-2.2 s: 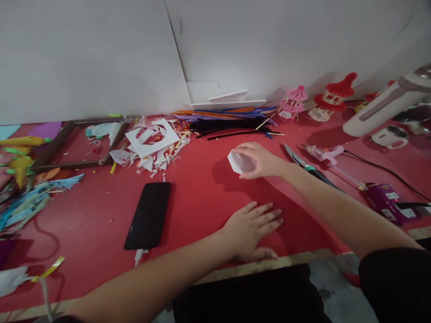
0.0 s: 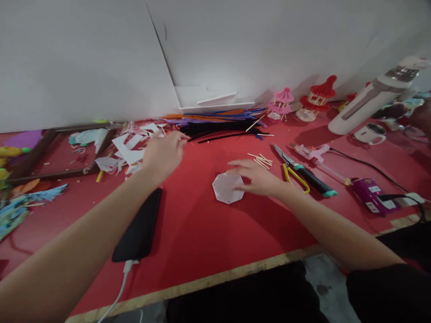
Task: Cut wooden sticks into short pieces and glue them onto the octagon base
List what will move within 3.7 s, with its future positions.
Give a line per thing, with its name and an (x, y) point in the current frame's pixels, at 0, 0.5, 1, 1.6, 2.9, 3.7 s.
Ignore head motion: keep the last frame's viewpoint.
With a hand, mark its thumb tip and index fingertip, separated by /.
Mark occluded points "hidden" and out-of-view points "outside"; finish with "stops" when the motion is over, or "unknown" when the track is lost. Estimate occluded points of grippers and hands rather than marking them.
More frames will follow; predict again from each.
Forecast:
white foam octagon base: (228, 187) (232, 187) (228, 190) (228, 197) (234, 204) (234, 204)
pink hot glue gun: (312, 153) (312, 153) (348, 126) (279, 176) (276, 172) (278, 189)
white foam offcut with octagonal hole: (135, 144) (135, 144) (135, 144) (135, 144) (133, 140) (211, 160)
left hand: (183, 141)/(186, 139) (243, 205)/(228, 166) (231, 190)/(224, 171) (225, 187)/(221, 182) (165, 147)/(145, 140) (225, 179)/(221, 170)
right hand: (234, 187)/(228, 172) (314, 145)/(315, 139) (326, 138)/(326, 137) (275, 184)/(270, 179) (272, 183)/(268, 179) (270, 189)/(269, 180)

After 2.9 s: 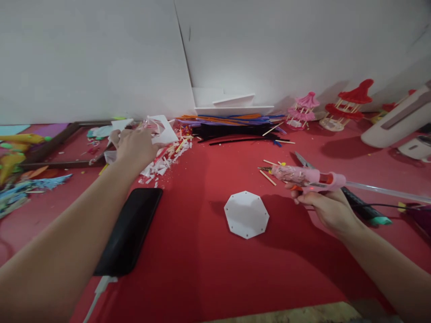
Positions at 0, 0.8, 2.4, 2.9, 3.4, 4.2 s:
pink hot glue gun: (306, 179) (310, 201) (326, 222) (326, 205) (325, 191) (301, 181)
white foam offcut with octagonal hole: (143, 133) (223, 154) (232, 163) (238, 156) (237, 140) (230, 134)
left hand: (174, 144)/(156, 135) (237, 181)/(233, 172) (231, 194)/(242, 182) (233, 192)/(242, 180) (230, 188)/(246, 186) (214, 190)/(242, 196)
right hand: (297, 195)/(291, 189) (294, 203)/(293, 190) (308, 217)/(300, 203) unknown

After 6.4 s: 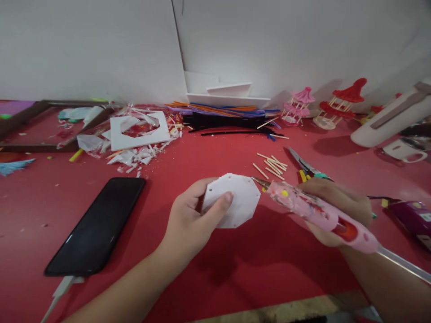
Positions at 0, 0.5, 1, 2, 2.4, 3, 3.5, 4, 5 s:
white foam octagon base: (232, 200) (229, 201) (229, 203) (228, 204) (232, 207) (234, 217) stops
pink hot glue gun: (318, 214) (306, 210) (306, 209) (308, 209) (301, 176) (325, 168) (306, 206) (314, 168) (316, 207)
left hand: (230, 192)/(225, 185) (224, 194)/(222, 186) (224, 194)/(223, 188) (224, 195)/(222, 188) (225, 198)/(222, 178) (223, 201)/(222, 190) (216, 204)/(215, 196) outside/(309, 297) (240, 255)/(232, 187)
right hand: (300, 205)/(297, 196) (300, 202)/(294, 201) (299, 205)/(299, 201) (296, 205)/(297, 202) (303, 186)/(297, 173) (333, 178)/(321, 165) (324, 205)/(307, 190) (315, 173)/(310, 161) (265, 166)/(262, 164)

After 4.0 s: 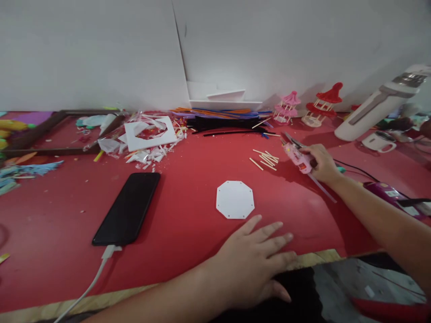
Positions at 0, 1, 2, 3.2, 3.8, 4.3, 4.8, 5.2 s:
white foam octagon base: (235, 199) (235, 199) (240, 210) stops
pink hot glue gun: (298, 157) (295, 182) stops
short wooden stick: (256, 164) (256, 164) (249, 187) stops
left hand: (294, 295)/(294, 252) (241, 227)/(233, 176) (242, 230)/(240, 187) (245, 232)/(241, 191) (245, 233)/(242, 196) stops
right hand: (302, 163)/(298, 153) (260, 158)/(257, 157) (253, 187)/(251, 184) (253, 189)/(251, 188) stops

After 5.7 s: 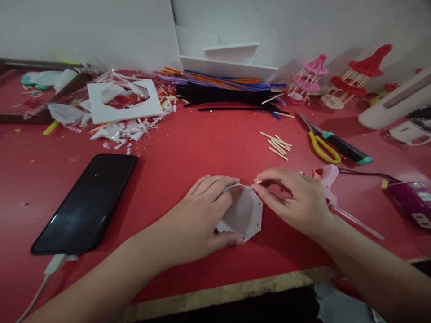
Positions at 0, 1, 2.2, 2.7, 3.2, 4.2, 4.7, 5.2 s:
white foam octagon base: (240, 213) (239, 212) (236, 201) (236, 200) stops
pink hot glue gun: (325, 183) (325, 183) (379, 113) (320, 165) (297, 172) stops
short wooden stick: (256, 183) (255, 185) (242, 169) stops
left hand: (246, 243)/(245, 194) (246, 255)/(243, 195) (244, 247)/(237, 175) (240, 232)/(237, 172) (230, 216)/(233, 179) (231, 217)/(235, 184) stops
right hand: (259, 186)/(257, 179) (259, 186)/(254, 179) (330, 155)/(336, 147) (310, 178)/(310, 173) (299, 182)/(303, 185) stops

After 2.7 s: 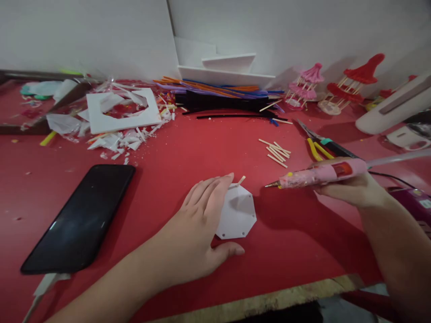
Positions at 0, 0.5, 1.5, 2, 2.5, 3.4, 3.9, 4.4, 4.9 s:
pink hot glue gun: (321, 175) (297, 181) (293, 182) (293, 182) (294, 181) (283, 182) stops
short wooden stick: (277, 161) (277, 161) (277, 161) (277, 161) (277, 161) (277, 161) (275, 159) (283, 165) (262, 194)
left hand: (241, 245)/(236, 182) (230, 228)/(233, 190) (231, 229)/(234, 195) (231, 229)/(234, 195) (231, 229)/(233, 194) (238, 244)/(236, 194) (243, 256)/(239, 194) (241, 252)/(239, 195) (243, 251)/(242, 193)
right hand: (311, 187)/(311, 182) (300, 191)/(304, 194) (297, 191)/(304, 193) (298, 192)/(307, 194) (298, 190)/(306, 193) (296, 168)/(287, 162) (282, 160)/(277, 161) (283, 175)/(285, 153) (271, 194)/(264, 192)

